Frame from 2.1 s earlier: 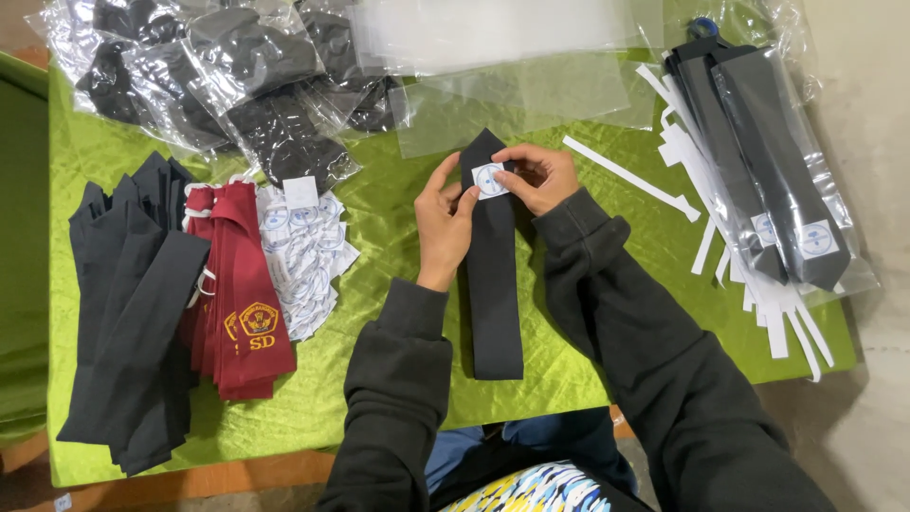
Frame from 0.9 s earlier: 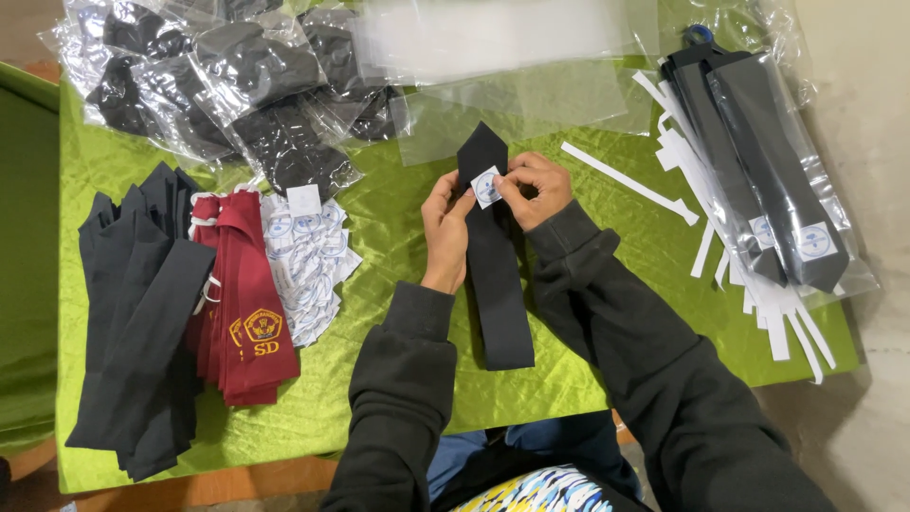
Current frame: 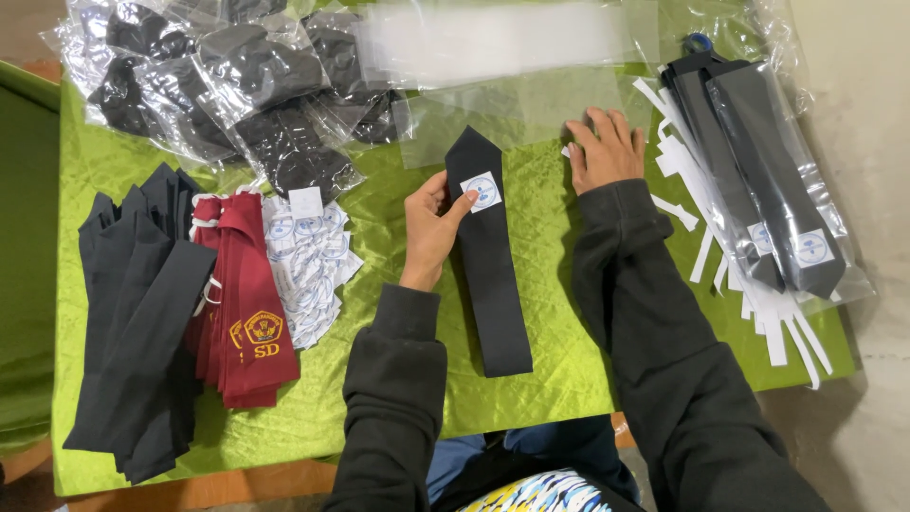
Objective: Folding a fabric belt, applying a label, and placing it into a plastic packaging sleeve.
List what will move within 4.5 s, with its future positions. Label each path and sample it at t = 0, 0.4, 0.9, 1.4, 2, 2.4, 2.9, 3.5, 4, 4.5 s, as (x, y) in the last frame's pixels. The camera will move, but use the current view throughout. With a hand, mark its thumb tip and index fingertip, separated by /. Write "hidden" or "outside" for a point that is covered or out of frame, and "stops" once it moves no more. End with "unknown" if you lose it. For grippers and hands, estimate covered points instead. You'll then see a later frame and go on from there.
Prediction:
folded black necktie: (491, 259) (493, 260) (496, 265) (512, 303) (509, 299) (498, 310) (501, 294) (509, 305) (511, 302) (493, 318)
white square label with blue logo: (481, 192) (484, 193) (490, 201) (511, 243) (501, 231) (502, 248) (503, 237) (516, 253) (514, 252) (507, 266)
clear plastic sleeve: (512, 117) (511, 125) (548, 117) (508, 142) (509, 132) (504, 136) (516, 138) (509, 138) (504, 155) (513, 130)
long white paper strip: (657, 201) (649, 184) (613, 165) stops
left hand: (475, 188)/(469, 165) (478, 189)/(472, 168) (487, 199)/(480, 172) (506, 238)/(488, 150) (495, 233)/(500, 171) (492, 246)/(508, 192) (499, 237)/(491, 173) (522, 252)/(531, 205) (519, 255)/(525, 206) (509, 262)/(525, 237)
right hand: (574, 143)/(571, 126) (570, 143)/(579, 140) (604, 119)/(606, 131) (516, 171)/(525, 193) (555, 144)/(549, 168) (523, 162)/(536, 135) (556, 167)/(579, 131) (550, 163)/(567, 167) (535, 176)/(528, 166) (552, 61)/(531, 32)

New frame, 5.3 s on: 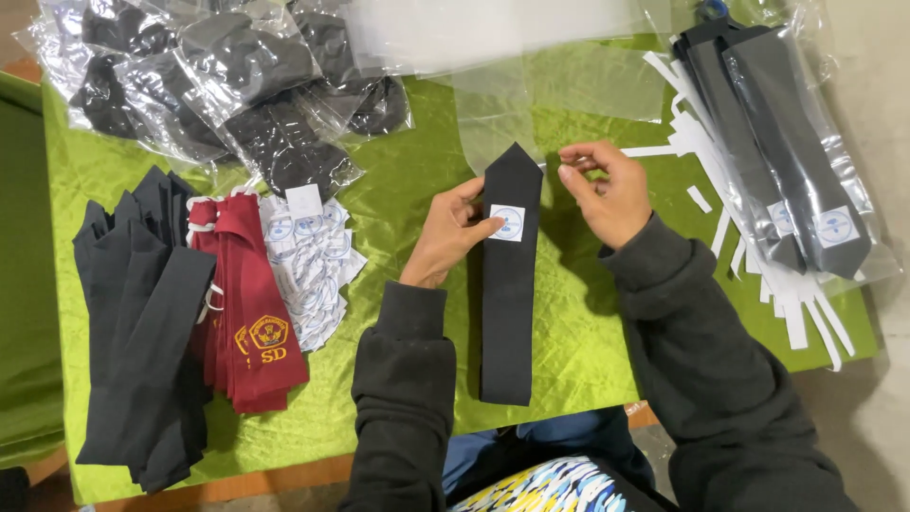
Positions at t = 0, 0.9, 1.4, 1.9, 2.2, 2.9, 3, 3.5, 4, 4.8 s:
folded black necktie: (508, 280) (522, 304) (534, 319) (537, 325) (532, 314) (522, 307) (526, 316) (533, 302) stops
white square label with blue logo: (506, 222) (523, 247) (525, 263) (523, 265) (526, 254) (548, 261) (565, 268) (565, 268) (565, 268) (574, 250)
left hand: (507, 225)/(503, 174) (481, 185)/(467, 148) (486, 183)/(461, 142) (490, 182)/(465, 141) (495, 182)/(468, 142) (492, 197)/(472, 137) (489, 194)/(470, 135) (486, 211)/(482, 144) (500, 211)/(491, 164) (499, 203)/(490, 150)
right hand: (566, 168)/(565, 153) (525, 227)/(536, 177) (527, 239)/(521, 210) (523, 239)/(508, 222) (526, 230)/(512, 211) (529, 212)/(523, 203) (520, 223)/(512, 213) (531, 208)/(546, 195) (528, 208)/(557, 210) (559, 260)/(572, 245)

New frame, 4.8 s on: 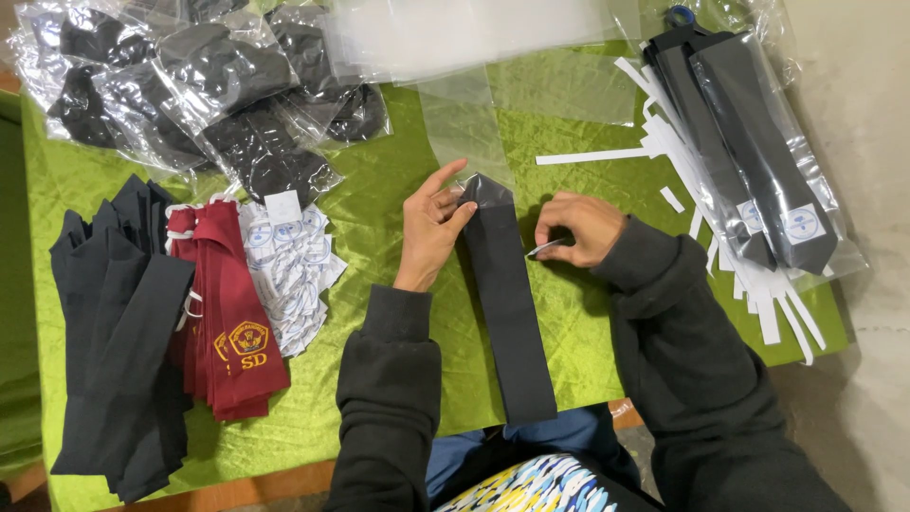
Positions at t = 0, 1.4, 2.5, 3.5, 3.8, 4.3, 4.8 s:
folded black necktie: (509, 302) (510, 298) (517, 290) (515, 273) stops
white square label with blue logo: (545, 247) (491, 225) (506, 207) (489, 192) (486, 187) (478, 188) (478, 188)
clear plastic sleeve: (464, 125) (465, 122) (471, 124) (445, 133) (445, 131) (444, 135) (451, 138)
left hand: (473, 203)/(462, 152) (475, 200)/(463, 150) (482, 200)/(478, 162) (476, 202)/(466, 149) (476, 200)/(448, 140) (470, 193)/(443, 134) (476, 198)/(436, 134)
right hand: (535, 259)/(547, 244) (502, 237)/(538, 241) (507, 217)/(543, 226) (508, 216)/(536, 213) (508, 219)/(507, 202) (502, 221)/(498, 218) (505, 230)/(534, 232)

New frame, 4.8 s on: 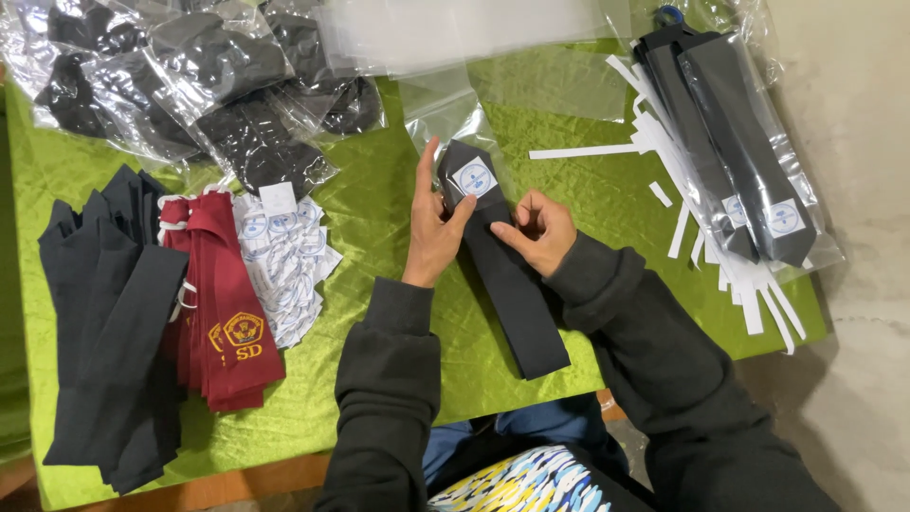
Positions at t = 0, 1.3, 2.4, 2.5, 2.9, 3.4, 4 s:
folded black necktie: (502, 263) (513, 306) (506, 277) (507, 272) (502, 271) (492, 258) (496, 244)
white square label with blue logo: (473, 179) (479, 219) (477, 192) (480, 185) (472, 185) (461, 175) (432, 175)
clear plastic sleeve: (446, 131) (467, 207) (492, 247) (494, 248) (492, 253) (487, 250) (487, 236)
left hand: (470, 191)/(431, 127) (528, 305)/(518, 297) (538, 353)/(492, 322) (540, 355)/(493, 326) (538, 352)/(490, 326) (534, 355)/(486, 326) (551, 368)/(524, 317)
right hand: (498, 224)/(526, 226) (546, 347)/(565, 346) (555, 376)/(571, 362) (553, 371)/(576, 365) (558, 370)/(578, 360) (548, 360)/(577, 370) (573, 308)/(572, 297)

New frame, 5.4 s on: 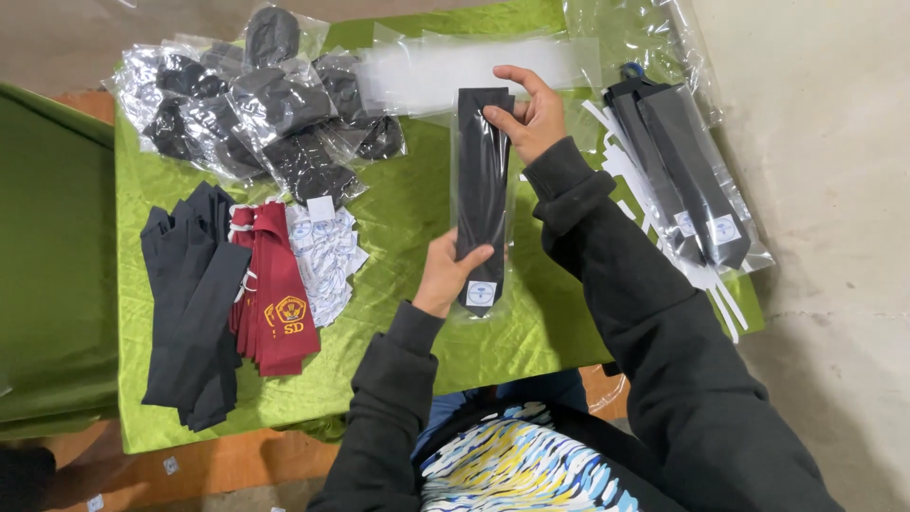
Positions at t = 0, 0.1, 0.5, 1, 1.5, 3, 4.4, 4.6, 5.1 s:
folded black necktie: (482, 199) (485, 206) (481, 227) (475, 238) (476, 237) (476, 237) (480, 239) (475, 244) (472, 242)
white square label with blue logo: (481, 293) (482, 296) (477, 307) (476, 305) (476, 303) (476, 303) (479, 316) (478, 317) (477, 309)
clear plastic sleeve: (482, 209) (484, 216) (480, 234) (477, 244) (476, 243) (476, 243) (479, 246) (476, 248) (470, 240)
left hand: (492, 248)/(489, 232) (490, 270)/(489, 251) (486, 298)/(478, 289) (492, 339)/(481, 309) (524, 361)/(494, 318) (509, 360)/(509, 341) (484, 355)/(486, 345) (420, 242)/(406, 215) (453, 179)/(448, 160)
right hand: (486, 108)/(494, 73) (488, 117)/(495, 84) (480, 147)/(491, 115) (490, 177)/(489, 149) (470, 257)/(455, 228) (464, 172)/(468, 139) (473, 153)/(465, 146) (464, 154)/(458, 148) (459, 138)/(451, 136)

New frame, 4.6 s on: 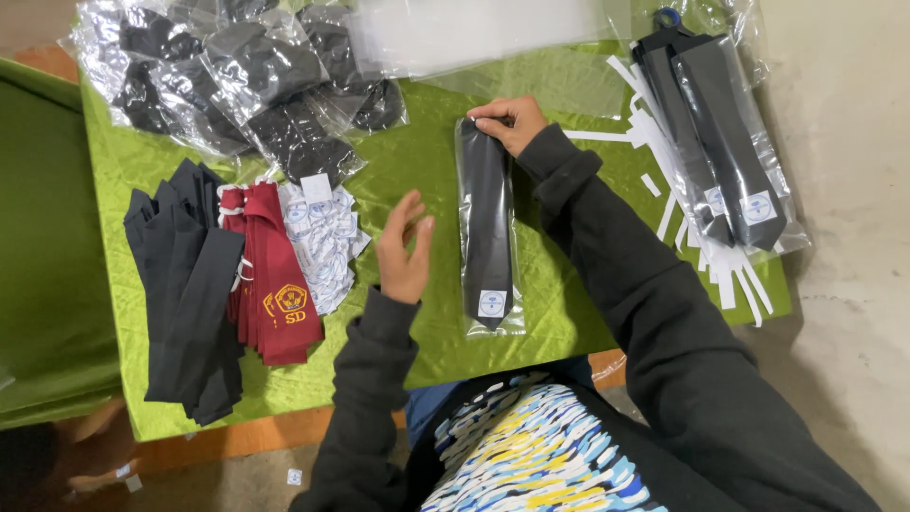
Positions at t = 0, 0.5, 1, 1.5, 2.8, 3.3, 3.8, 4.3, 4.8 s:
left hand: (429, 223)/(413, 193) (463, 148)/(457, 126) (453, 153)/(433, 128) (442, 151)/(433, 130) (437, 140)/(432, 121) (434, 140)/(426, 120) (435, 133)/(442, 125) (436, 133)/(427, 113) (466, 164)/(439, 133)

